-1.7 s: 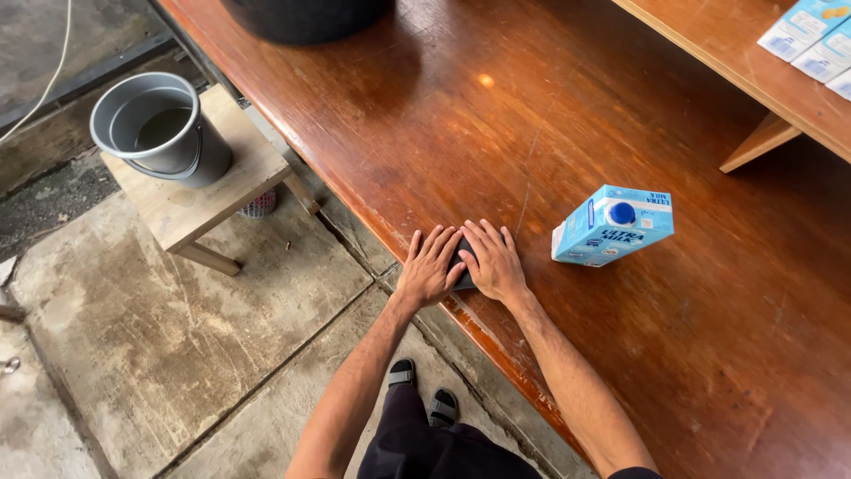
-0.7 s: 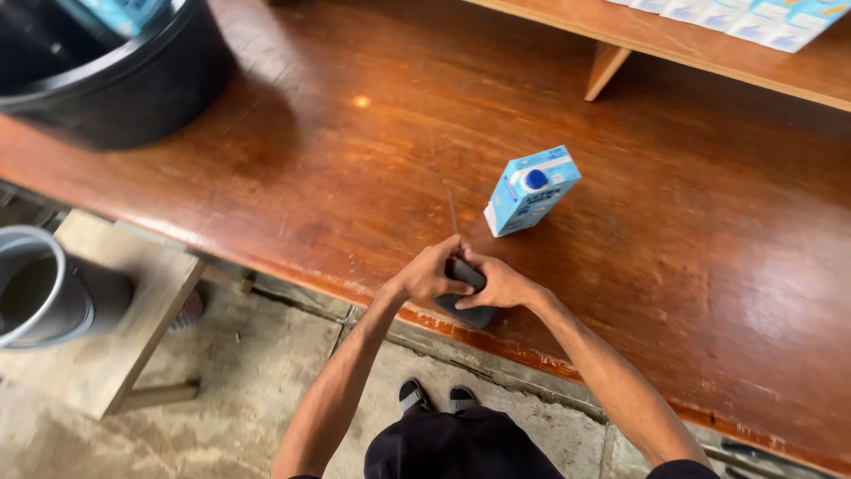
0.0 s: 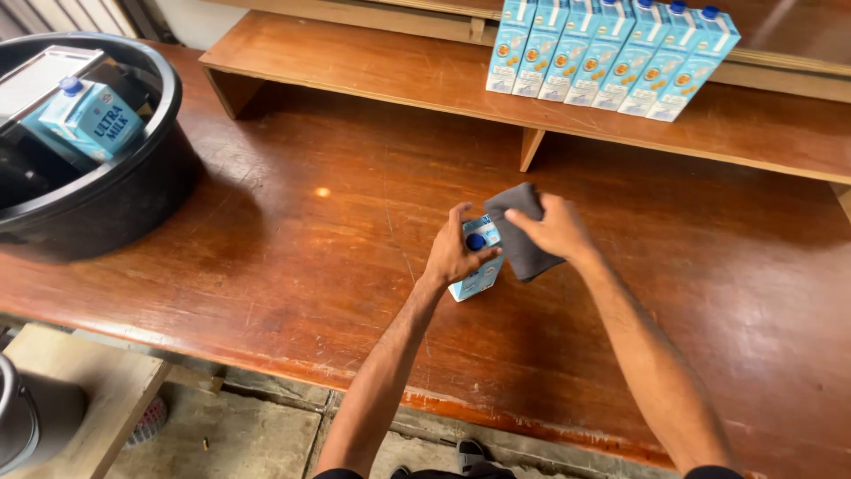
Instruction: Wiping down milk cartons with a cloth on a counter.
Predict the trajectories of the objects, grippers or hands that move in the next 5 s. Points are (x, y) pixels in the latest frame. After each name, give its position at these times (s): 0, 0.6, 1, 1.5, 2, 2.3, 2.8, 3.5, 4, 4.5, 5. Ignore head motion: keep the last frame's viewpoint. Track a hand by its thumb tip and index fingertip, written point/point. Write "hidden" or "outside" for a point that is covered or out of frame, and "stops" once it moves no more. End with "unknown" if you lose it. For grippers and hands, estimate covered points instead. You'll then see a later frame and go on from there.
blue Ultra Milk carton: (477, 261) (483, 252) (482, 251) (476, 251) (473, 245) stops
dark grey cloth: (523, 232) (484, 200) (476, 192) (495, 228) (503, 243) (500, 222) (486, 192) (512, 248) (498, 204) (503, 235) (504, 237)
left hand: (500, 252)/(472, 204) (501, 247)/(462, 195) (501, 246)/(470, 204) (493, 250)/(472, 215) stops
right hand: (508, 213)/(528, 218) (471, 205)/(479, 194) (467, 192)/(473, 180) (490, 223)/(483, 199) (493, 231)/(493, 214) (491, 203)/(497, 190) (476, 191)/(482, 180) (502, 240)/(499, 217) (490, 198)/(495, 182) (500, 228)/(496, 205) (494, 225)/(495, 211)

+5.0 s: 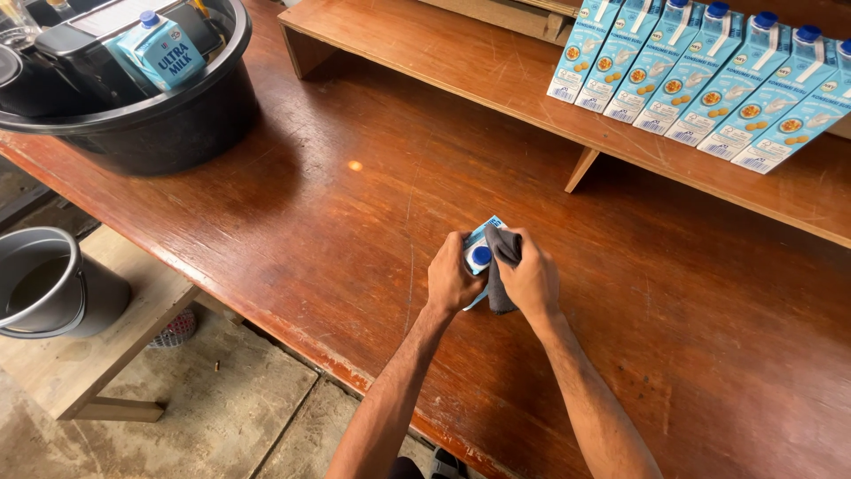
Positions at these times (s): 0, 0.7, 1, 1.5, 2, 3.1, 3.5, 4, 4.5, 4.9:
blue Ultra Milk carton: (481, 263) (488, 255) (484, 262) (482, 265) (482, 272) (485, 269) (488, 279) (488, 284) (488, 283) (504, 273)
dark grey cloth: (501, 266) (518, 237) (510, 257) (503, 245) (494, 218) (490, 269) (502, 269) (516, 253) (519, 285) (516, 293)
left hand: (488, 269)/(472, 236) (501, 266)/(471, 237) (494, 267)/(471, 237) (492, 268)/(472, 237) (493, 271)/(471, 238) (485, 280)/(486, 241) (490, 286)/(490, 249) (490, 289)/(492, 249) (484, 293)/(504, 256) (503, 268)/(534, 237)
right hand: (496, 250)/(501, 235) (509, 218)/(521, 208) (508, 247)/(506, 224) (503, 234)/(504, 216) (488, 212)/(495, 194) (499, 274)/(503, 244) (506, 268)/(515, 241) (515, 235)/(527, 226) (530, 255)/(540, 264) (526, 280)/(546, 267)

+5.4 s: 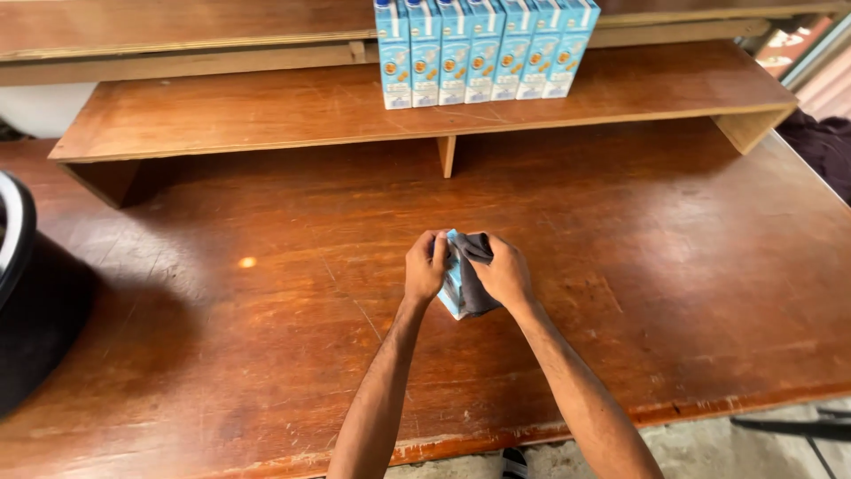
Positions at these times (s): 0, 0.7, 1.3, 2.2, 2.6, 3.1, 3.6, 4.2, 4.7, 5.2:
blue Ultra Milk carton: (453, 275) (458, 281) (454, 278) (466, 275) (465, 268) (464, 271) (467, 272) stops
dark grey cloth: (475, 273) (457, 244) (500, 273) (460, 236) (503, 266) (467, 235) (488, 253) (484, 251) (462, 234) (494, 266)
left hand: (443, 230)/(450, 234) (442, 230)/(446, 241) (433, 226)/(428, 235) (429, 231)/(434, 239) (428, 231)/(435, 234) (427, 231)/(434, 235) (429, 230)/(437, 236) (428, 230)/(436, 236) (429, 228)/(437, 234) (436, 229)/(441, 228)
right hand: (468, 251)/(468, 233) (451, 234)/(445, 216) (482, 267)/(470, 251) (446, 228)/(438, 213) (482, 261)/(471, 248) (453, 221)/(451, 211) (474, 247)/(461, 233) (472, 240)/(464, 229) (447, 223)/(439, 210) (481, 256)/(467, 240)

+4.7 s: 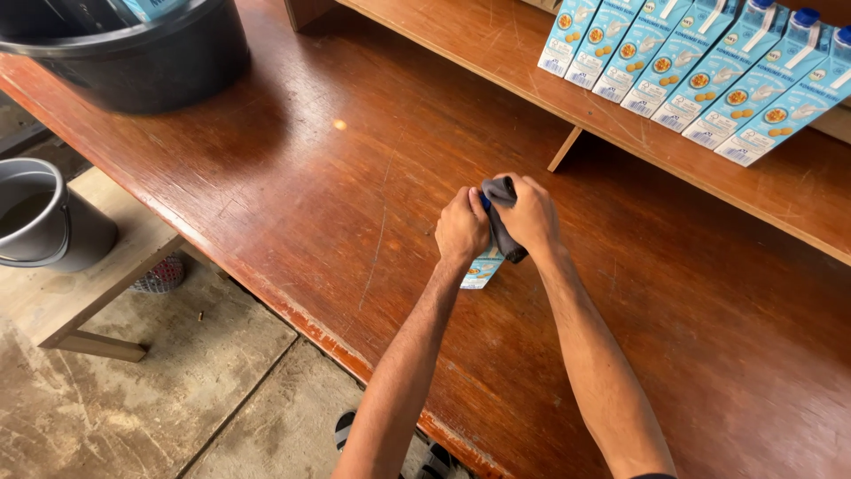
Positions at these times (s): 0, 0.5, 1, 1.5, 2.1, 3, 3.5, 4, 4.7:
blue Ultra Milk carton: (483, 255) (478, 256) (481, 244) (476, 269) (474, 274) (479, 240) (444, 238) (484, 240) (494, 230)
dark grey cloth: (501, 217) (502, 261) (497, 264) (514, 265) (522, 241) (509, 273) (477, 259) (469, 258) (529, 272)
left hand: (472, 189)/(480, 202) (478, 194)/(486, 199) (496, 205)/(489, 199) (509, 212)/(502, 199) (519, 271)/(507, 191) (489, 201)/(481, 200) (436, 262)/(431, 222) (459, 239)/(460, 225) (490, 247)/(480, 213)
right hand: (493, 197)/(495, 181) (496, 244)/(495, 222) (504, 254)/(516, 231) (519, 235)/(535, 242) (505, 221)/(516, 218) (529, 254)/(535, 262) (482, 234)/(500, 234) (476, 230)/(490, 235) (538, 242)/(544, 253)

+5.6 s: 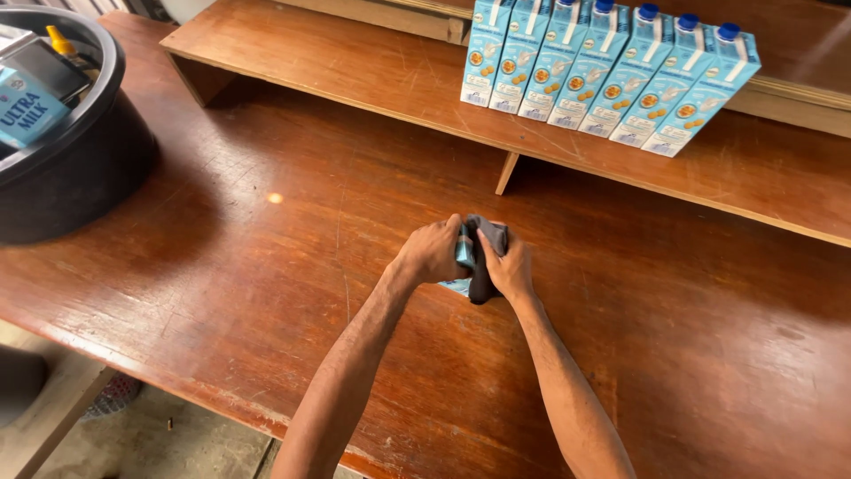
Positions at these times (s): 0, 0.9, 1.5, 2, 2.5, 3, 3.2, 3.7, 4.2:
blue Ultra Milk carton: (461, 261) (478, 257) (476, 262) (473, 254) (482, 252) (468, 250) stops
dark grey cloth: (485, 258) (507, 288) (505, 240) (504, 265) (513, 294) (494, 248) (495, 256) (509, 280) (492, 266)
left hand: (469, 270)/(455, 238) (489, 263)/(470, 229) (483, 245)/(482, 226) (476, 262)/(457, 231) (487, 257)/(476, 223) (478, 256)/(461, 225) (468, 258)/(447, 228) (470, 260)/(449, 230) (480, 260)/(453, 229)
right hand: (477, 225)/(484, 236) (515, 256)/(514, 273) (499, 205)/(508, 218) (500, 236)/(509, 252) (513, 266)/(518, 284) (482, 214)/(495, 232) (486, 227)/(499, 241) (510, 253)/(514, 268) (491, 235)/(499, 256)

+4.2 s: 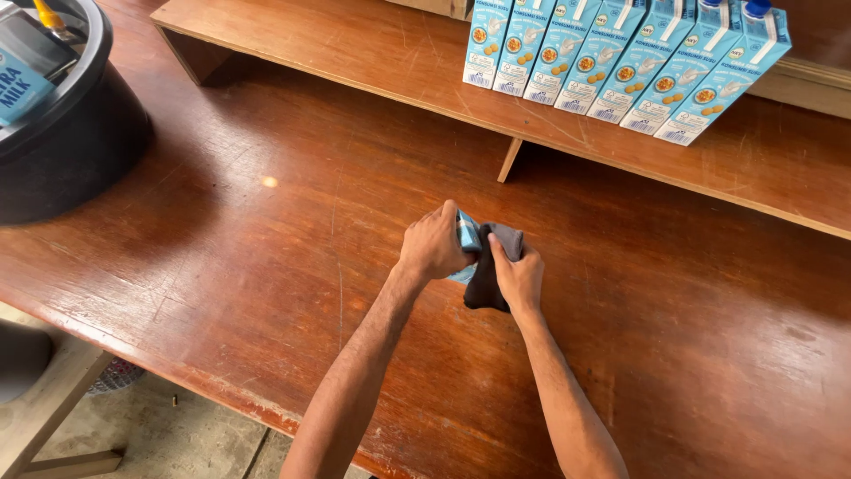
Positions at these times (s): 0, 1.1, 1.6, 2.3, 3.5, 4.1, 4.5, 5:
blue Ultra Milk carton: (465, 247) (475, 255) (444, 259) (442, 253) (437, 254) (445, 248) (436, 250) (435, 254)
dark grey cloth: (492, 266) (521, 271) (473, 251) (442, 274) (467, 214) (437, 271) (456, 238) (468, 219)
left hand: (479, 261)/(452, 227) (478, 259)/(453, 225) (455, 304)/(407, 241) (428, 310)/(402, 267) (437, 308)/(401, 266) (428, 307)/(403, 271) (439, 309)/(403, 265) (437, 307)/(402, 265)
right hand: (492, 234)/(501, 256) (524, 243)/(535, 262) (469, 259)/(469, 226) (407, 307)/(400, 280) (450, 216)/(454, 195) (402, 300)/(394, 275) (413, 243)/(412, 231) (437, 214)/(441, 197)

